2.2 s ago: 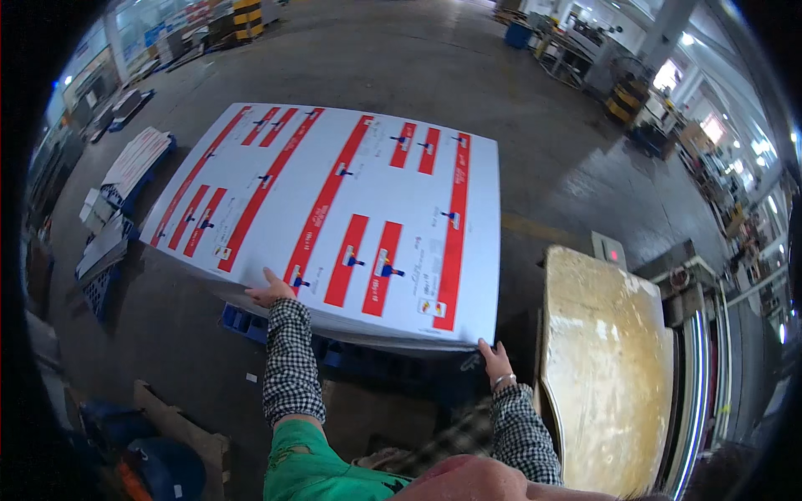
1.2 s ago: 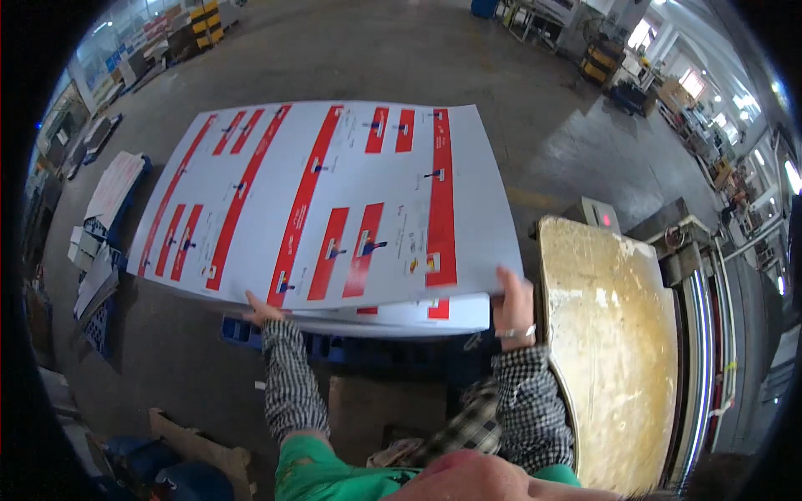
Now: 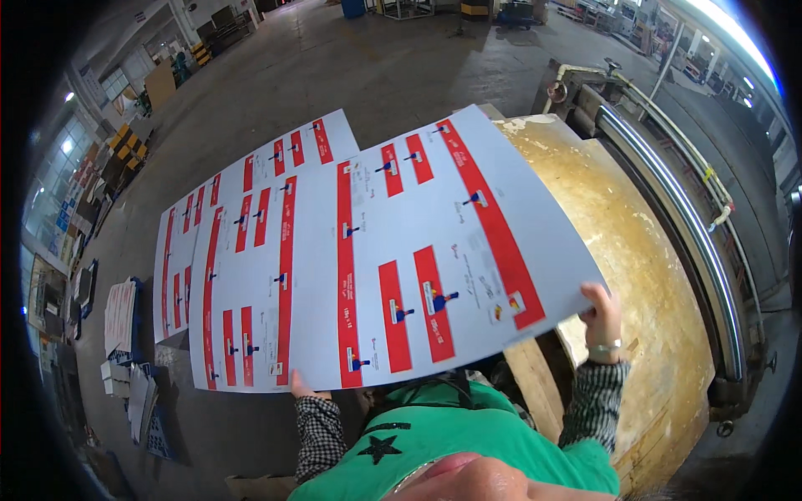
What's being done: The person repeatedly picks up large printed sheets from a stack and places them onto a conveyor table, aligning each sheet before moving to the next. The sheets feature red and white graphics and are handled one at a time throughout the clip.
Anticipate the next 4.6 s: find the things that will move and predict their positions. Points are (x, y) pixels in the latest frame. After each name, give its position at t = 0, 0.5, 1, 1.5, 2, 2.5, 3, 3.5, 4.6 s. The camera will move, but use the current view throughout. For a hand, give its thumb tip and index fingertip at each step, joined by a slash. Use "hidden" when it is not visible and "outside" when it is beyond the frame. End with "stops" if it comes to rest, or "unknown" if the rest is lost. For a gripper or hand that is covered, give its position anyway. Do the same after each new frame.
bundle of red and white printed sheets: (328, 263) (403, 273) (415, 312) (414, 304) (414, 273) (403, 244) (440, 274) (434, 290) (446, 281)
left hand: (292, 369)/(301, 354) (300, 335)/(313, 327) (336, 349)/(347, 340) (349, 319)/(362, 325) (284, 184)/(284, 196) (295, 147)/(292, 146) (292, 140)/(290, 147) (293, 172)/(288, 191) (332, 270)/(345, 273)
right hand: (592, 285)/(584, 293) (634, 413)/(627, 411) outside/(557, 500) outside outside outside outside outside outside

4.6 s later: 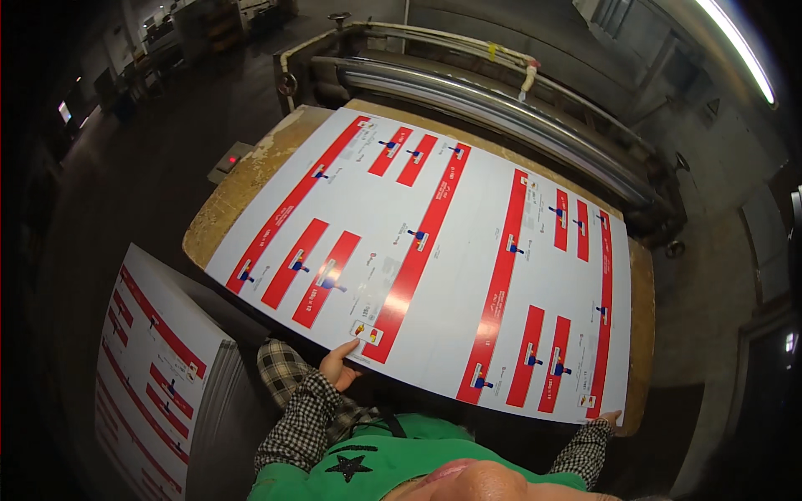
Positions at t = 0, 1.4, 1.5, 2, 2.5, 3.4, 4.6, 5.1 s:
bundle of red and white printed sheets: (457, 263) (450, 266) (453, 269) (445, 276) (434, 297) (410, 356) (409, 354) (424, 327)
red and white printed sheet: hidden hidden hidden hidden hidden hidden (449, 270) (480, 209)
right hand: (624, 399)/(612, 415) (620, 397)/(631, 404) (571, 363)/(580, 359) (413, 361)/(416, 349) (412, 358)/(419, 350) (423, 361)/(418, 348) (420, 367)/(422, 363) (421, 335)/(429, 314)

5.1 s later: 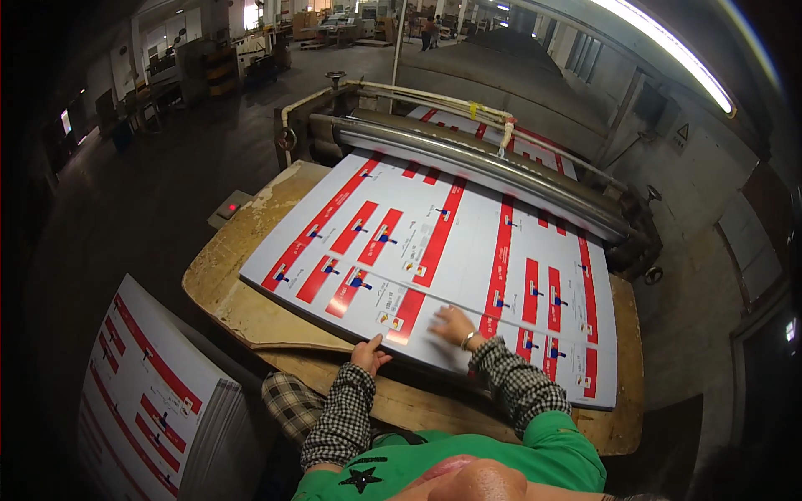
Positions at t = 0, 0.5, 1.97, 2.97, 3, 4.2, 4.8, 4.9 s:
bundle of red and white printed sheets: (432, 326) (420, 346) (404, 353) (391, 336) (394, 339) (386, 334) (421, 326) (432, 307)
red and white printed sheet: hidden hidden hidden hidden hidden (454, 255) (465, 233) (467, 208)
left hand: (379, 334)/(383, 336) (373, 338)/(379, 342) (368, 345)/(369, 345) (364, 348)/(366, 351) (365, 348)/(366, 350) (369, 344)/(374, 346) (378, 336)/(376, 341) (375, 338)/(376, 339)
right hand: (430, 331)/(435, 315) (446, 332)/(442, 324) (442, 355)/(435, 347) (452, 337)/(446, 332) (452, 342)/(445, 337) (454, 339)/(447, 333) (438, 326)/(443, 316) (424, 351)/(426, 327)

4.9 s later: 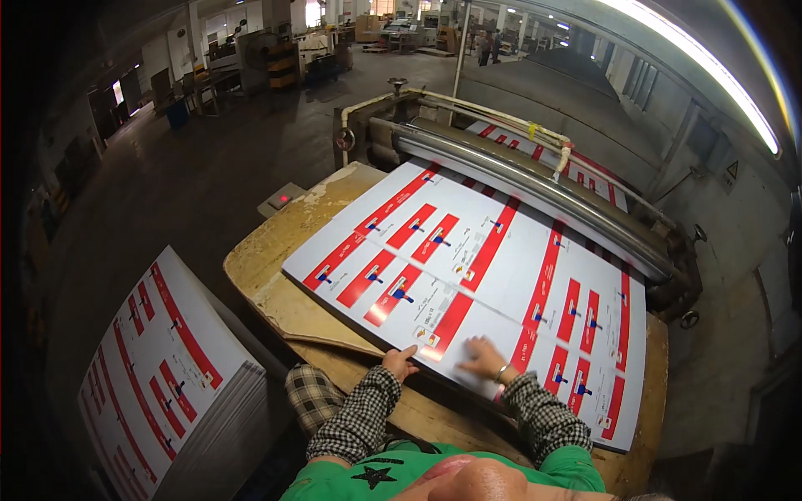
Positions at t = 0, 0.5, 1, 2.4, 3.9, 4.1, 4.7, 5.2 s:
bundle of red and white printed sheets: (476, 326) (448, 352) (457, 358) (487, 322) (506, 288) (426, 339) (465, 342) (446, 359)
red and white printed sheet: hidden (513, 284) (518, 266) hidden hidden hidden hidden hidden
red and white printed sheet: hidden hidden hidden hidden hidden (507, 276) (525, 253) hidden
right hand: (460, 367)/(466, 343) (491, 355)/(486, 347) (478, 351)/(483, 343) (460, 380)/(467, 343) (468, 376)/(467, 357) (483, 346)/(477, 340) (473, 345)/(479, 331) (483, 354)/(478, 350)

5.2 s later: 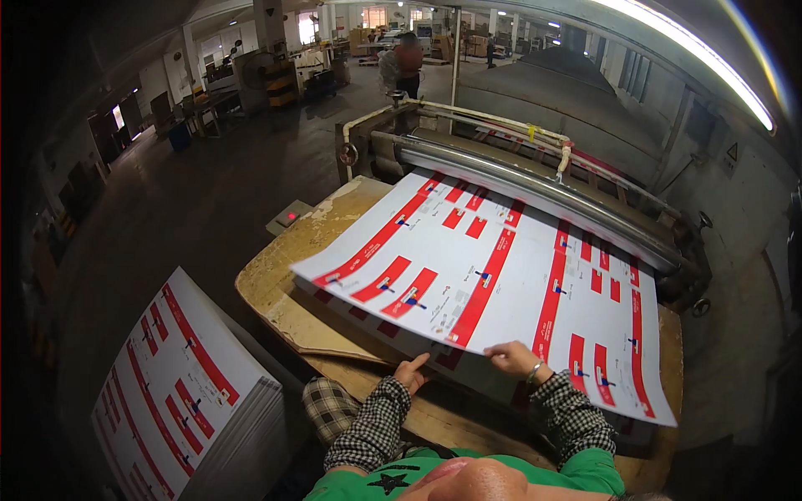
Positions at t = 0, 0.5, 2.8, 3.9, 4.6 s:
bundle of red and white printed sheets: (457, 366) (453, 380) (504, 300) (450, 380) (489, 294)
red and white printed sheet: hidden hidden hidden (500, 290) (528, 235)
right hand: (493, 359)/(487, 355) (483, 373)/(480, 368) unknown

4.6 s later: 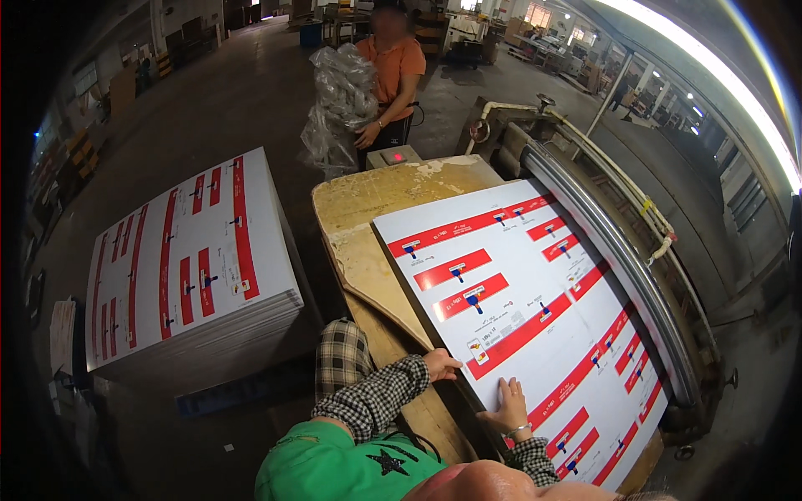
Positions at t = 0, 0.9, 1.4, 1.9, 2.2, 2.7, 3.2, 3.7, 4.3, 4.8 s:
bundle of red and white printed sheets: (545, 332) (554, 328) (556, 329) (475, 350) (469, 381) (533, 349) (474, 358) (466, 379) (540, 340) (468, 371)
red and white printed sheet: hidden hidden hidden (566, 329) (565, 336) (596, 310) hidden hidden hidden hidden
red and white printed sheet: hidden hidden hidden hidden hidden hidden (562, 328) (557, 330) (610, 294) hidden
left hand: (463, 362)/(468, 358) (465, 356)/(466, 355) (463, 358)/(466, 355) (452, 359)/(452, 366) (458, 358)/(457, 364) (462, 359)/(467, 352) (453, 361)/(455, 363) (459, 354)/(462, 356) (462, 364)/(470, 358) (447, 356)/(448, 359)
right hand: (481, 414)/(506, 381) (486, 411)/(505, 390) (483, 418)/(504, 394) (525, 400)/(524, 393) (502, 413)/(505, 407) (477, 414)/(504, 380) (525, 395)/(525, 386) (503, 398)/(509, 392) (486, 416)/(499, 394) (511, 406)/(512, 398)

